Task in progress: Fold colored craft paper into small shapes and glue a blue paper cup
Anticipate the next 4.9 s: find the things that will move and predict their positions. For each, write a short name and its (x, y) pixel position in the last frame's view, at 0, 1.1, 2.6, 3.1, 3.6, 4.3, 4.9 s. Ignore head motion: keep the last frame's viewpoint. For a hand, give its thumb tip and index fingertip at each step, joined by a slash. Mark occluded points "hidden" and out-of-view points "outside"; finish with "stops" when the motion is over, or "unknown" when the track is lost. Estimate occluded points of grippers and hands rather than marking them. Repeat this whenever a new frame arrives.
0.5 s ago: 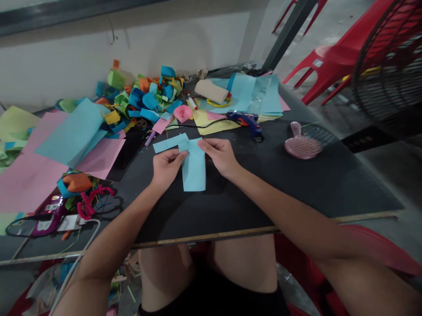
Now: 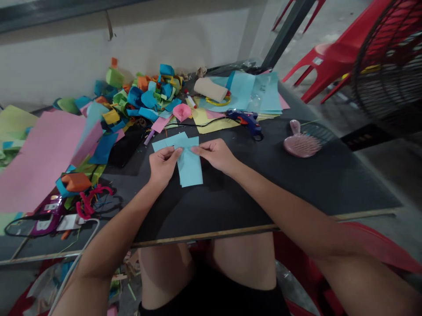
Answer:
light blue paper square: (189, 162) (175, 150) (185, 150) (186, 154) (185, 160) (184, 156) (188, 160)
left hand: (184, 149)/(180, 154) (181, 148)/(179, 148) (188, 151)/(189, 154) (188, 151)/(186, 159) (183, 150)/(183, 147) (180, 146)/(178, 144) (184, 150)/(175, 163)
right hand: (188, 152)/(196, 161) (193, 154)/(186, 143) (191, 149)/(191, 142) (191, 149)/(191, 149) (189, 157)/(192, 152) stops

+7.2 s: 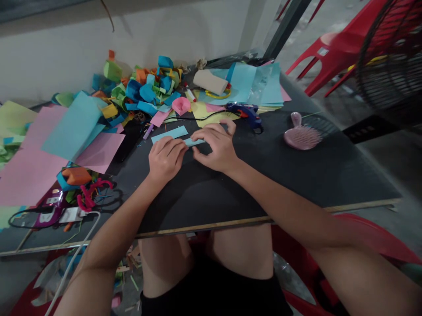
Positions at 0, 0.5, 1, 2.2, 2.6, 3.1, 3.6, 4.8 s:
light blue paper square: (192, 142) (191, 143) (195, 153) (190, 152) (190, 147) (185, 145) (191, 148) (186, 149)
right hand: (195, 146)/(193, 144) (199, 147)/(202, 149) (202, 139)/(198, 134) (195, 153)/(197, 151) (200, 147)/(204, 143) (197, 150)/(194, 148) (201, 149)/(201, 145) (193, 152)/(192, 153)

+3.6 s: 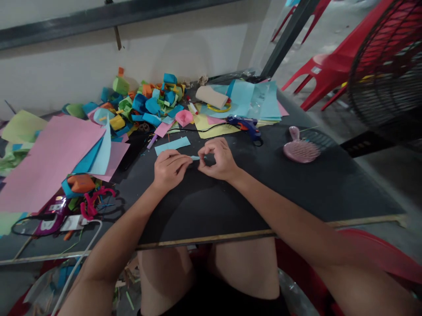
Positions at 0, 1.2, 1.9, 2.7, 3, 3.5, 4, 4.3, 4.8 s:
light blue paper square: (195, 158) (190, 159) (187, 156) (189, 159) (181, 147) (197, 164) (190, 157) (190, 154) (190, 152)
left hand: (189, 161)/(192, 161) (189, 164)/(192, 165) (188, 165)/(192, 166) (186, 164)/(192, 165) (177, 156)/(182, 157) (192, 181)/(203, 181) (194, 167)/(191, 150) (189, 162)/(187, 151) (188, 161)/(188, 151)
right hand: (204, 160)/(205, 156) (197, 162)/(196, 163) (196, 162)/(198, 166) (197, 160)/(204, 167) (209, 147)/(216, 152) (194, 162)/(198, 163) (191, 160)/(195, 156) (190, 160)/(192, 148) (190, 157)/(194, 144)

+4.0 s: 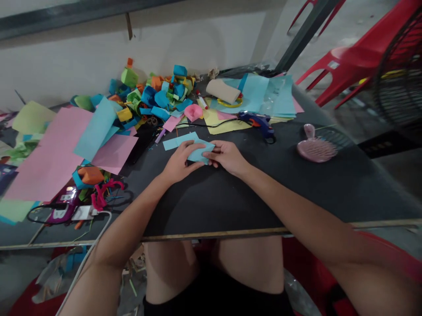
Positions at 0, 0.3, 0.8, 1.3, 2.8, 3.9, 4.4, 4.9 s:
left hand: (203, 162)/(201, 145) (198, 157)/(196, 145) (197, 156)/(197, 145) (193, 152)/(191, 148) (191, 146)/(190, 149) (192, 145)/(189, 156) (197, 157)/(201, 153) (202, 163)/(204, 161)
right hand: (201, 155)/(204, 151) (200, 155)/(202, 143) (200, 151)/(204, 139) (200, 153)/(200, 142) (224, 155)/(218, 161) (209, 145)/(210, 147) (213, 153)/(216, 145) (210, 160)/(214, 160)

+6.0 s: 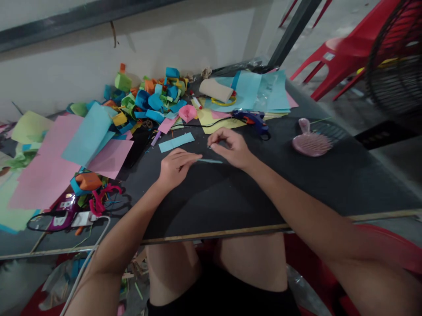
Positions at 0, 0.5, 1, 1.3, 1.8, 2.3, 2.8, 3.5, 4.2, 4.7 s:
light blue paper square: (207, 161) (201, 153) (203, 155) (201, 154) (200, 152) (189, 145) (197, 149) (202, 158) (188, 147) (193, 142)
left hand: (194, 158)/(202, 158) (190, 152)/(194, 148) (197, 163)/(201, 161) (197, 165)/(204, 161) (191, 159)/(196, 157) (176, 145)/(177, 143) (189, 154)/(196, 152) (193, 159)/(201, 157) (182, 145)/(178, 140) (188, 152)/(190, 148)
right hand: (211, 147)/(212, 143) (201, 152)/(201, 151) (205, 161)/(205, 155) (206, 159)/(209, 157) (221, 144)/(222, 138) (199, 150)/(198, 147) (206, 151)/(205, 143) (205, 158)/(209, 158) (195, 151)/(196, 155) (199, 149)/(202, 151)

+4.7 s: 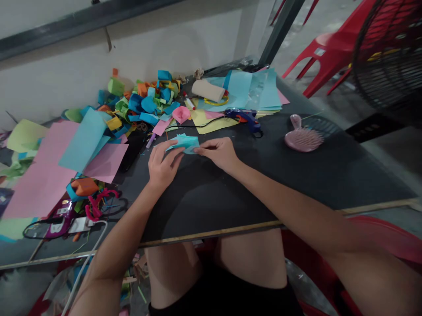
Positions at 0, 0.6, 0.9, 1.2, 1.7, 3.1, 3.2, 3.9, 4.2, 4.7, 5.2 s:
light blue paper square: (186, 144) (186, 145) (194, 141) (197, 136) (187, 129) (186, 153) (188, 151) (192, 163) (194, 162) (196, 160) (202, 177)
left hand: (182, 154)/(184, 150) (179, 160)/(183, 162) (189, 165)/(192, 163) (186, 160)/(188, 146) (169, 143)/(171, 136) (179, 149)/(182, 149) (184, 154)/(183, 150) (180, 155)/(181, 141) (187, 159)/(186, 158) (187, 160)/(186, 156) (195, 169)/(195, 161)
right hand: (193, 150)/(196, 152) (196, 142)/(197, 145) (202, 138)/(205, 132) (203, 136)/(208, 131) (202, 136)/(208, 130) (188, 156)/(192, 153) (191, 151)/(193, 147) (196, 157)/(193, 159) (197, 159)/(199, 159) (201, 151)/(195, 152) (198, 174)/(191, 166)

